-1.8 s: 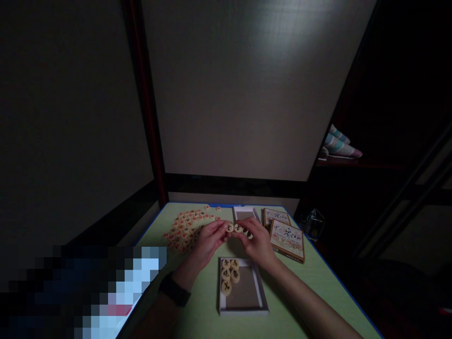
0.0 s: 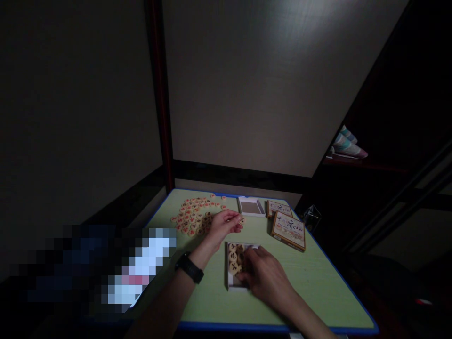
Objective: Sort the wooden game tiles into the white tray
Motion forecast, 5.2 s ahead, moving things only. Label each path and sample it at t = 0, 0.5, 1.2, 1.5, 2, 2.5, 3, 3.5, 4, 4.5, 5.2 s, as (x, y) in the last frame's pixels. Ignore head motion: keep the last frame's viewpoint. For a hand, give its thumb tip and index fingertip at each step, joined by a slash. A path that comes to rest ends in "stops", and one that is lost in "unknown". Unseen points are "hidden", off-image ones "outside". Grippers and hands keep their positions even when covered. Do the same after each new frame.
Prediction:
round wooden chess tile: (243, 269) (237, 242) (232, 213) (229, 203) hidden hidden hidden hidden hidden hidden hidden
left hand: (245, 217)/(240, 217) (245, 218)/(238, 217) (240, 219)/(237, 218) (239, 219)/(241, 221) (249, 236)/(251, 241) (250, 235)/(250, 241) (251, 236)/(251, 241) (252, 238)/(251, 243) (251, 237)/(251, 242) (246, 232)/(248, 237) (240, 212)/(239, 219)
right hand: (244, 276)/(245, 265) (252, 268)/(248, 264) (241, 225)/(233, 223) (227, 208)/(223, 206) (204, 212)/(206, 209) (210, 211)/(209, 211) (217, 206)/(213, 209) (210, 214)/(208, 215) (213, 200)/(209, 199) (209, 203)/(205, 199) (240, 221)/(236, 214)

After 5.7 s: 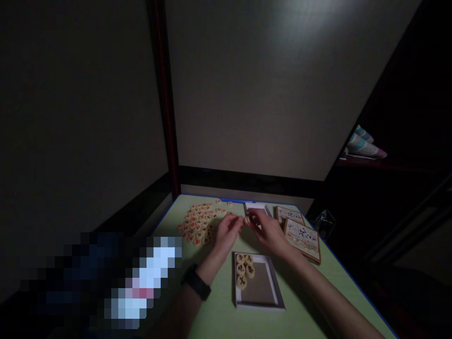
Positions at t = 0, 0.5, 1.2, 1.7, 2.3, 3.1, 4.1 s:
left hand: (244, 220)/(241, 223) (260, 250)/(257, 258) (261, 249)/(257, 254) (261, 249)/(257, 255) (262, 249)/(257, 254) (235, 232)/(235, 231) (255, 250)/(253, 253)
right hand: (249, 222)/(244, 213) (223, 215)/(220, 217) (223, 218)/(218, 216) (224, 220)/(219, 220) (224, 218)/(217, 218) (250, 219)/(243, 220) (233, 207)/(228, 210)

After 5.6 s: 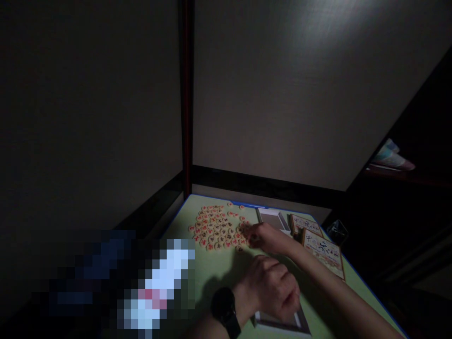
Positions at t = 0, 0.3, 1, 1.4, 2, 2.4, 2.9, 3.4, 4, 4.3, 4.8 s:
left hand: (292, 288)/(288, 289) (292, 286)/(288, 287) (289, 283)/(284, 285) (286, 278)/(283, 281) (286, 279)/(283, 281) (288, 280)/(285, 282) (287, 276)/(283, 282) (256, 235)/(258, 251) (290, 290)/(289, 296) (296, 293)/(291, 293) (298, 294)/(292, 296)
right hand: (255, 244)/(250, 247) (251, 240)/(246, 237) (234, 239)/(231, 242) (232, 237)/(228, 239) (237, 236)/(233, 242) (238, 239)/(235, 242) (237, 236)/(231, 238) (286, 275)/(277, 274) (252, 244)/(247, 248) (240, 240)/(235, 242) (244, 239)/(241, 237)

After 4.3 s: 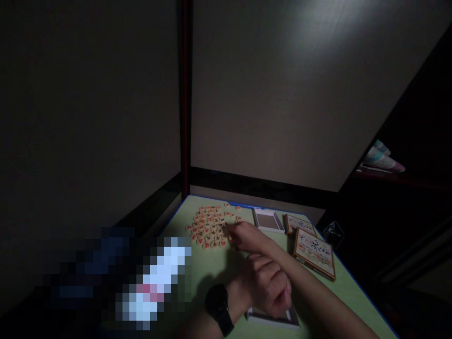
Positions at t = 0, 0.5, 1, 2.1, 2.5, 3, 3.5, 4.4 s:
round wooden chess tile: hidden hidden hidden hidden hidden hidden (215, 221) (264, 292)
left hand: (286, 287)/(282, 288) (287, 288)/(283, 290) (290, 290)/(283, 293) (295, 295)/(286, 295) (294, 294)/(286, 293) (294, 295)/(287, 292) (288, 287)/(281, 288) (241, 288)/(239, 301)
right hand: (235, 239)/(231, 241) (239, 238)/(236, 236) (229, 258)/(230, 253) (219, 236)/(211, 236) (213, 240)/(202, 242) (211, 240)/(205, 242) (225, 231)/(217, 228) (271, 301)/(260, 291)

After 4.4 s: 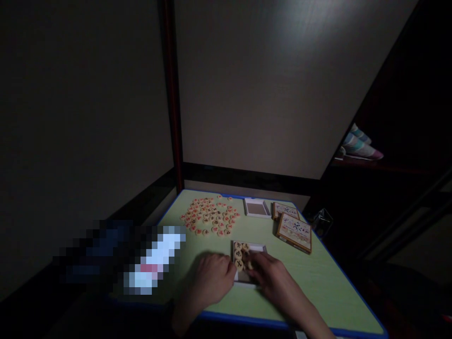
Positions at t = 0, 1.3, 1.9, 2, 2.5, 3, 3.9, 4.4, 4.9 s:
left hand: (229, 262)/(228, 274) (233, 271)/(233, 273) (236, 272)/(234, 271) (237, 272)/(235, 271) (203, 238)/(209, 235) (205, 226)/(207, 227) (214, 210)/(215, 213) (223, 215)/(226, 211) (202, 211)/(207, 211)
right hand: (255, 271)/(246, 264) (256, 272)/(250, 269) (257, 274)/(250, 270) (256, 274)/(250, 271) (260, 225)/(261, 232) (260, 230)/(258, 236) stops

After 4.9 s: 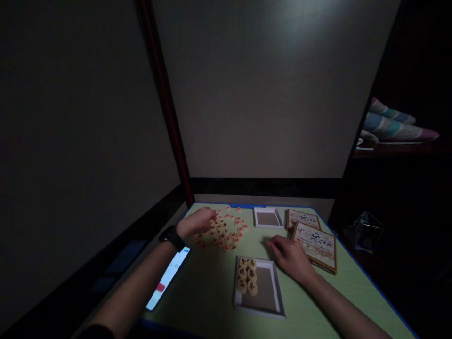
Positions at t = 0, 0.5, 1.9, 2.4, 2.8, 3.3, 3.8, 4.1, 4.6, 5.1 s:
round wooden chess tile: hidden hidden (269, 233) (270, 237) (265, 258) (249, 294) (239, 300) stops
round wooden chess tile: hidden hidden hidden (261, 230) (245, 230) (243, 233) (243, 232) (245, 236) (258, 258) (253, 302)
left hand: (207, 225)/(212, 225) (208, 227)/(211, 226) (266, 236)/(274, 231) (261, 233)/(263, 228) (244, 232)/(249, 227) (241, 240)/(247, 240) (240, 240)/(248, 238) (242, 240)/(249, 235) (250, 270)/(257, 250) (239, 324)/(246, 265)
right hand: (268, 242)/(269, 249) (268, 242)/(269, 250) (271, 235)/(267, 226) (271, 232)/(268, 232) (265, 256)/(268, 258) (260, 296)/(256, 295) (249, 297)/(246, 302) (251, 281)/(252, 286) (254, 257)/(264, 257) (253, 300)/(252, 301)

